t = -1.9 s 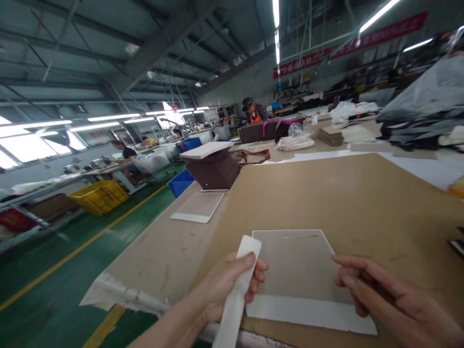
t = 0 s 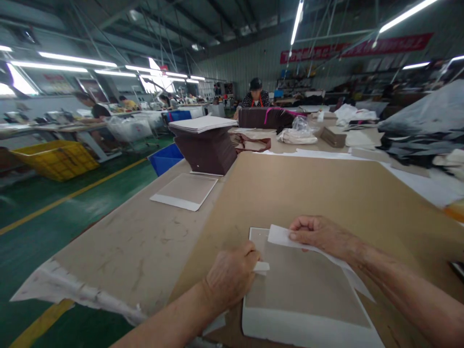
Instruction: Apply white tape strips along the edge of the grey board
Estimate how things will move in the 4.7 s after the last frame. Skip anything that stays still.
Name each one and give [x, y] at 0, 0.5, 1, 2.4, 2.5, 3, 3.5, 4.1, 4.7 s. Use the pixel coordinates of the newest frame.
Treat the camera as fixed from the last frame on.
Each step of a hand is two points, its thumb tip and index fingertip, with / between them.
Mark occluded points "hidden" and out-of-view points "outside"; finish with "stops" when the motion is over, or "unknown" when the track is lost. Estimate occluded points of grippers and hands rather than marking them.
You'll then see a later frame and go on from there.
white tape strip: [323, 253] [294, 240] [292, 241] [289, 238] stops
left hand: [251, 269]/[259, 266] [252, 270]/[257, 266] [252, 269]/[259, 259] [245, 263]/[256, 258] stops
right hand: [289, 237]/[292, 238] [270, 235]/[268, 225] [271, 237]/[267, 227] [317, 240]/[318, 232] [317, 240]/[319, 232] [323, 236]/[323, 228] [280, 276]/[280, 237] [333, 241]/[325, 238] [330, 238]/[325, 240]

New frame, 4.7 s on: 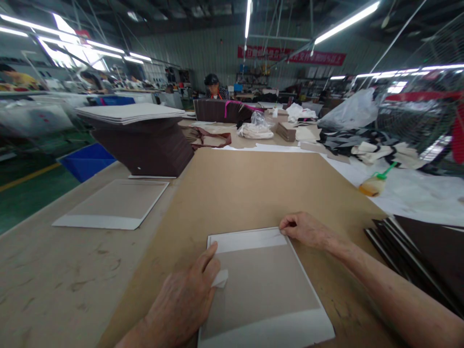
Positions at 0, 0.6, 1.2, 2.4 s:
left hand: [201, 283]/[216, 272] [206, 274]/[214, 268] [197, 283]/[219, 260] [197, 284]/[215, 270]
right hand: [287, 231]/[283, 234] [294, 241]/[289, 237] [273, 264]/[276, 240] [269, 263]/[270, 232]

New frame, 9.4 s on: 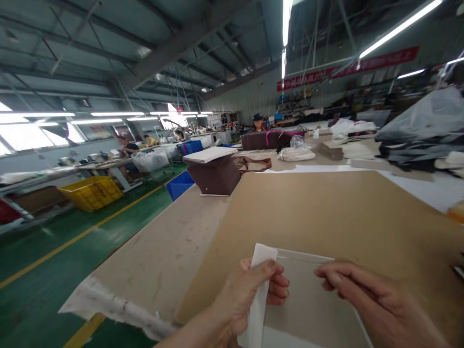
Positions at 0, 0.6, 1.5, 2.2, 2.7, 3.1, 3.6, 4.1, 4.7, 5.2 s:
bundle of white tape strips: [258, 293] [289, 294] [291, 284] [288, 261] [288, 260] [244, 251] [261, 286] [262, 291] stops
white tape strip: hidden hidden [302, 284] [311, 290] [316, 288] [344, 268] [342, 281] [291, 260] stops
left hand: [278, 260]/[279, 272] [313, 272]/[312, 279] [313, 267]/[310, 265] [314, 264]/[310, 262] [317, 263]/[310, 262] [275, 269]/[263, 263] [250, 278]/[260, 282] [250, 282]/[257, 282] [249, 284]/[257, 281] [251, 285]/[260, 276]
right hand: [324, 277]/[313, 277] [302, 256]/[307, 275] [312, 248]/[304, 252] [314, 251]/[308, 258] [315, 254]/[305, 256] [345, 234]/[335, 234] [307, 254]/[308, 260] [273, 250]/[275, 246] [274, 253]/[272, 244] [275, 253]/[273, 244]

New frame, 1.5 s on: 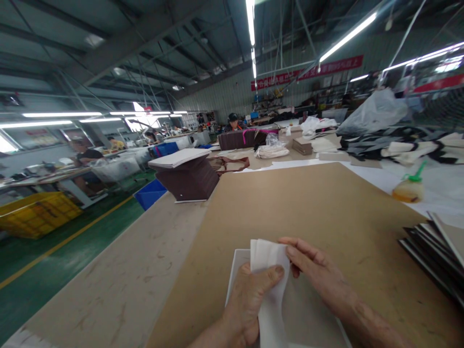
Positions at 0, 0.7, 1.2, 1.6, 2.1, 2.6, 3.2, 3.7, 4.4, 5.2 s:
bundle of white tape strips: [268, 290] [264, 265] [264, 264] [216, 265] [242, 294] [244, 300] [245, 299] [246, 299] [245, 298] [243, 303]
white tape strip: [279, 288] [287, 292] [292, 290] [317, 263] [318, 275] [273, 261] [271, 259] stops
left hand: [287, 269]/[286, 266] [289, 265]/[286, 261] [291, 264]/[286, 262] [249, 279]/[238, 274] [230, 289]/[241, 290] [231, 293]/[238, 291] [230, 295]/[238, 289] [232, 296]/[241, 284] [223, 294]/[240, 283] [221, 294]/[240, 284]
right hand: [286, 248]/[280, 252] [288, 251]/[284, 258] [288, 254]/[281, 256] [314, 230]/[307, 230] [284, 253]/[285, 259] [252, 254]/[255, 248] [254, 255]/[252, 247] [256, 256]/[253, 246] [294, 248]/[295, 243] [297, 251]/[299, 245]

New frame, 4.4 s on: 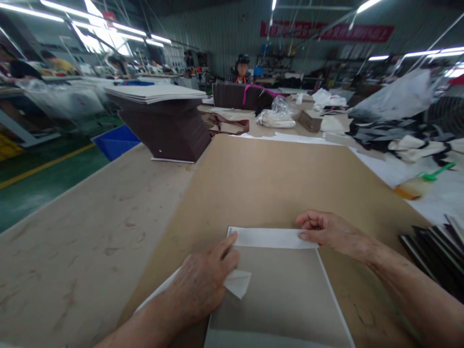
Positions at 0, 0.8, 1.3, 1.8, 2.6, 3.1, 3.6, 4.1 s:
bundle of white tape strips: [236, 283] [232, 286] [232, 286] [231, 287] [230, 288] [230, 282] [230, 277] [226, 269]
left hand: [211, 278]/[231, 266] [207, 277]/[230, 264] [206, 278]/[230, 266] [206, 277]/[231, 264] [209, 272]/[229, 263] [213, 272]/[228, 266] [223, 267]/[228, 266] [220, 265]/[227, 264]
right hand: [300, 235]/[298, 228] [299, 237]/[301, 230] [300, 233]/[304, 229] [303, 242]/[307, 237] [301, 240]/[304, 236] [309, 234]/[314, 233] [255, 287]/[261, 236] [311, 272]/[315, 240]

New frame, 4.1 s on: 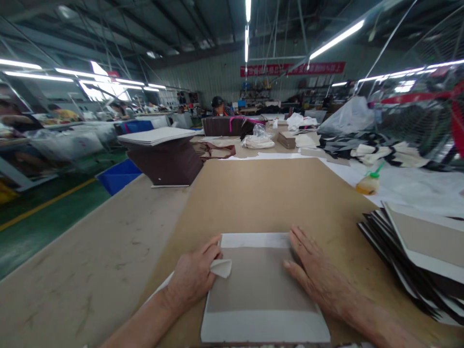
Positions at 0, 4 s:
bundle of white tape strips: [220, 268] outside
left hand: [214, 264]/[220, 264] [386, 308]/[389, 322]
right hand: [286, 259]/[291, 235] outside

